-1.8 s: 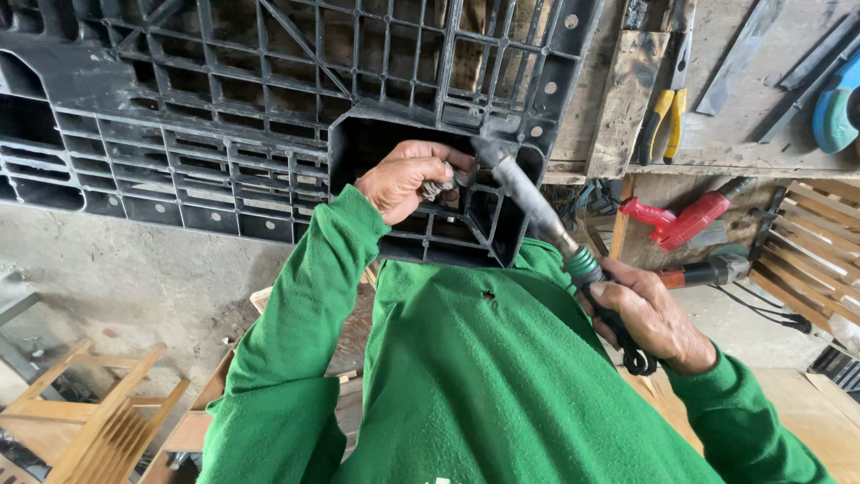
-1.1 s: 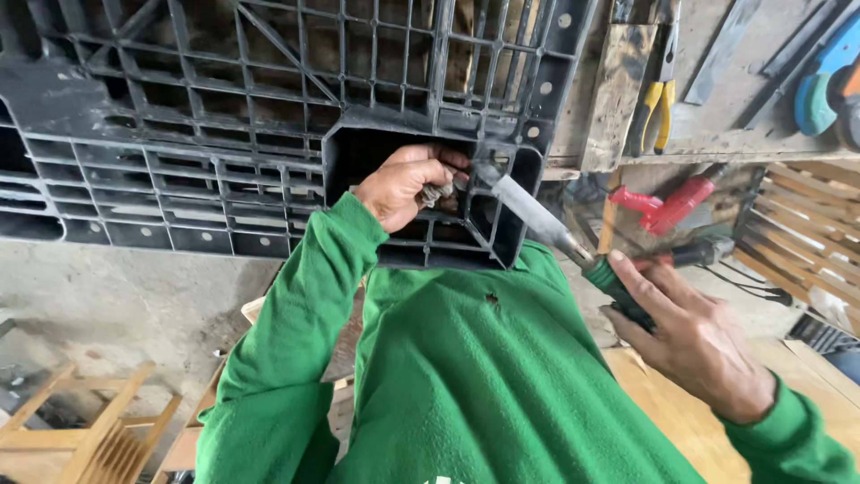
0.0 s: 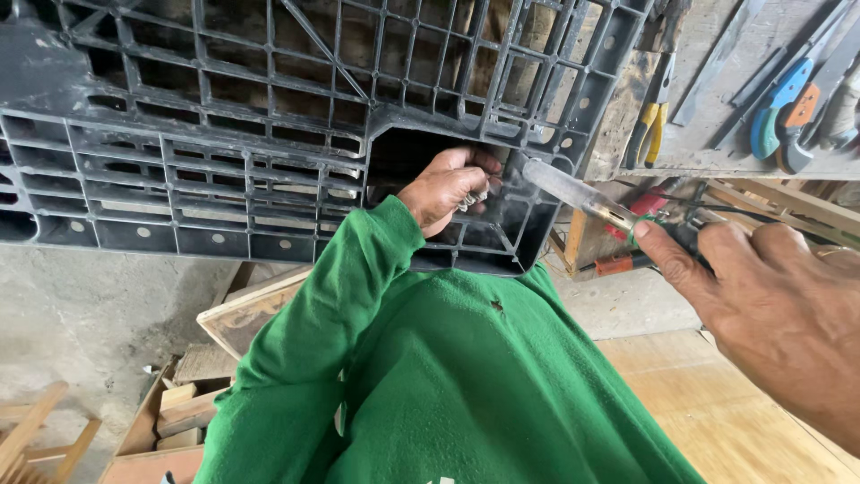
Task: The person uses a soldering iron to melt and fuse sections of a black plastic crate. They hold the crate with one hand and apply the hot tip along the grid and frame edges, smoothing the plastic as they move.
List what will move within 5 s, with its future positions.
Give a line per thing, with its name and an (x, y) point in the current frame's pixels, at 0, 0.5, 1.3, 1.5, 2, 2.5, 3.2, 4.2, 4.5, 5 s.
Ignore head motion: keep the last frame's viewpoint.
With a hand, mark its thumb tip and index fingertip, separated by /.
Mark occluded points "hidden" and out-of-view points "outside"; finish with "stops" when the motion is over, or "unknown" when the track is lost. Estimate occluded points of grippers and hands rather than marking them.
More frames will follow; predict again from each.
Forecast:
soldering iron with green and black handle: (623, 221) (649, 254) (649, 204) (657, 204) (726, 211) (693, 225) (685, 231) (652, 269) (650, 263) (666, 260)
crumpled grey-white rag: (472, 199) (476, 162) (510, 155) (509, 155) (523, 156) (516, 152) (507, 175) (503, 182) hidden hidden
left hand: (485, 183)/(497, 171) (483, 166)/(492, 155) (513, 166)/(515, 159) (514, 165)/(515, 158) (542, 156)/(517, 150) (536, 152)/(520, 152) (511, 185)/(509, 171) (521, 172)/(518, 161) (494, 127)/(501, 116) (541, 175)/(538, 160)
right hand: (736, 298)/(652, 237) (706, 318)/(678, 266) (756, 260)/(685, 218) (780, 250)/(722, 215) (743, 286)/(775, 229) (696, 293)/(727, 234) (704, 297)/(683, 244) (700, 324)/(670, 302) (706, 317)/(690, 315) (714, 311)/(700, 310)

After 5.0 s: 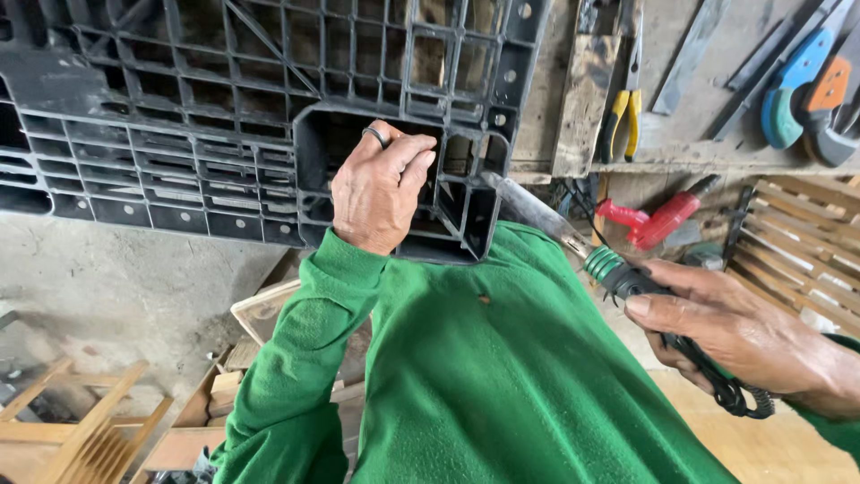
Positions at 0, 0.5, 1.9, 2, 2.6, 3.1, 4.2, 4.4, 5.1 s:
soldering iron with green and black handle: (586, 251) (586, 251) (576, 274) (578, 284) (576, 266) (587, 257) (535, 293) (544, 308) (568, 248)
left hand: (428, 158)/(427, 144) (437, 198)/(430, 184) (456, 154)/(478, 156) (454, 152)/(478, 154) (458, 156)/(477, 156) (466, 152)/(481, 156) (473, 159)/(473, 166) (475, 156)/(480, 160) (469, 154)/(484, 155)
right hand: (629, 307)/(626, 308) (631, 308)/(636, 310) (602, 340)/(602, 269) (600, 342)/(597, 280) (601, 314)/(598, 267) (619, 305)/(602, 252) (537, 349)/(551, 298) (550, 368)/(563, 313) (642, 317)/(618, 269)

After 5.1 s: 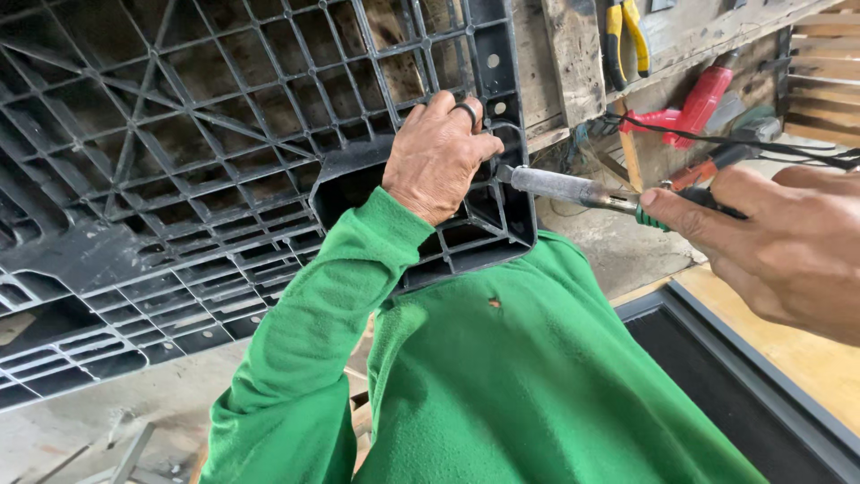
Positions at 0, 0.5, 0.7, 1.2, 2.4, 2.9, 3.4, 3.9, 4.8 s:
soldering iron with green and black handle: (623, 204) (616, 187) (612, 180) (606, 164) (653, 203) (628, 253) (611, 253) (615, 248) (611, 243)
right hand: (735, 248)/(690, 209) (766, 192)/(711, 166) (759, 168)/(698, 146) (727, 169)/(677, 153) (737, 247)/(703, 196) (677, 298)/(658, 284) (654, 288)/(630, 291) (650, 281)/(636, 272) (648, 279)/(631, 251)

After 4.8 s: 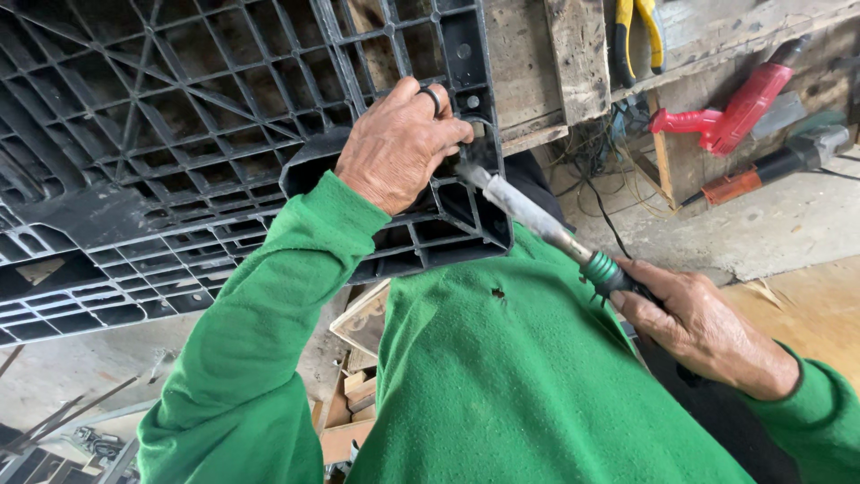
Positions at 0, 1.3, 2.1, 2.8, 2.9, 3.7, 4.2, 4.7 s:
soldering iron with green and black handle: (585, 257) (588, 268) (615, 243) (597, 197) (586, 185) (596, 275) (550, 282) (589, 269)
left hand: (458, 155)/(470, 138) (438, 138)/(466, 139) (446, 141)/(466, 139) (443, 142)/(466, 139) (444, 143)/(465, 140) (431, 153)/(468, 143) (429, 156)/(463, 141) (441, 179)/(443, 149)
right hand: (613, 300)/(608, 268) (636, 348)/(623, 271) (757, 320)/(641, 260) (740, 233)/(620, 207) (741, 213)/(618, 192) (646, 332)/(628, 288) (577, 338)/(570, 292) (611, 331)/(603, 284)

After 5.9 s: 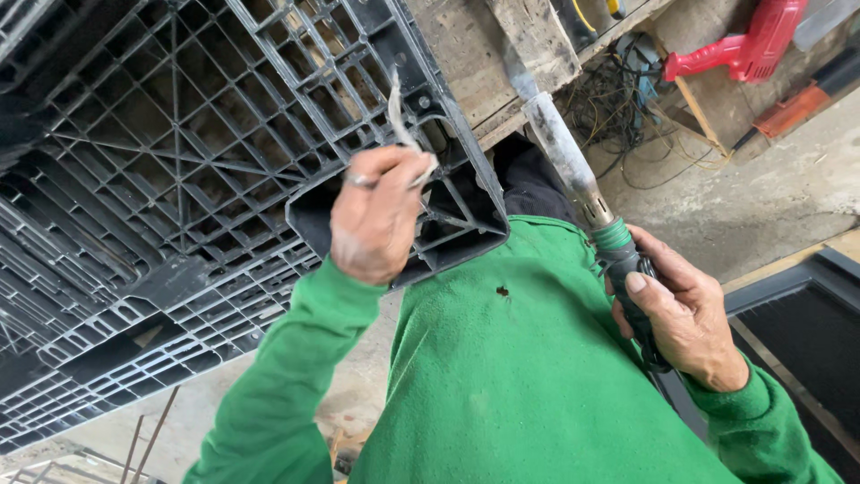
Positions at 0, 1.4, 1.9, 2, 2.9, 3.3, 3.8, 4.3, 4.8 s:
soldering iron with green and black handle: (601, 216) (551, 266) (516, 264) (510, 275) (517, 266) (517, 232) (478, 220) (477, 201) (475, 180)
crumpled grey-white rag: (404, 140) (236, 282) (381, 376) hidden hidden hidden hidden (389, 288) (410, 274)
left hand: (427, 180)/(431, 157) (225, 285)/(226, 265) (355, 357)/(355, 345) (375, 350)/(368, 340) (369, 259)/(368, 242) (359, 259)/(341, 250) (358, 272)/(353, 265) (390, 269)/(397, 245) (389, 270)/(393, 268)
right hand: (630, 279)/(619, 230) (558, 337)/(562, 280) (556, 337)/(534, 268) (548, 352)/(526, 281) (565, 319)/(550, 259) (575, 263)/(553, 215) (521, 232)/(495, 197) (514, 207)/(493, 172) (515, 169)/(490, 149)

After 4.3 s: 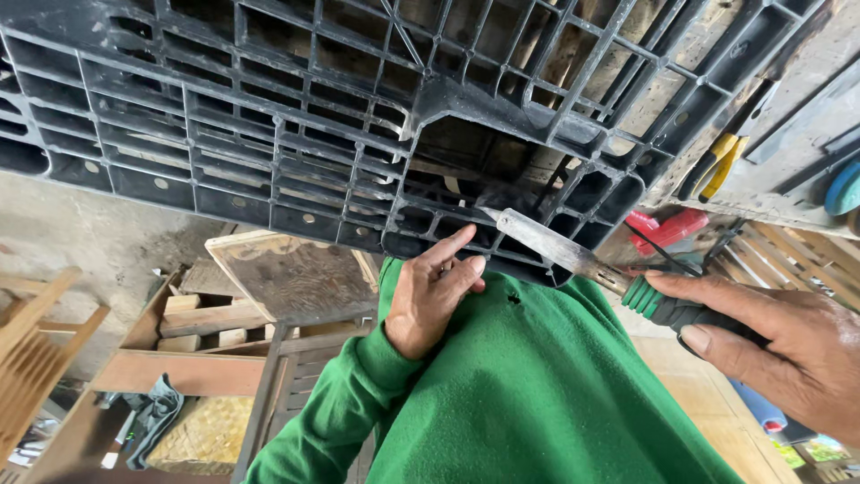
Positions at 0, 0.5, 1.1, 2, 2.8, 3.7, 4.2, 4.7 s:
soldering iron with green and black handle: (619, 284) (626, 264) (643, 236) (653, 235) (655, 228) (654, 225) (657, 231) (658, 234)
crumpled grey-white rag: (443, 270) (474, 273) (508, 275) stops
left hand: (479, 265)/(471, 229) (467, 259)/(456, 252) (496, 226)/(515, 225) (494, 222)/(510, 213) (495, 223)/(515, 219) stops
right hand: (683, 335)/(658, 279) (704, 310)/(669, 260) (740, 273)/(689, 232) (751, 270)/(704, 231) (755, 260)/(702, 222) (746, 258)/(714, 215) (747, 265)/(713, 222) (751, 271)/(719, 229)

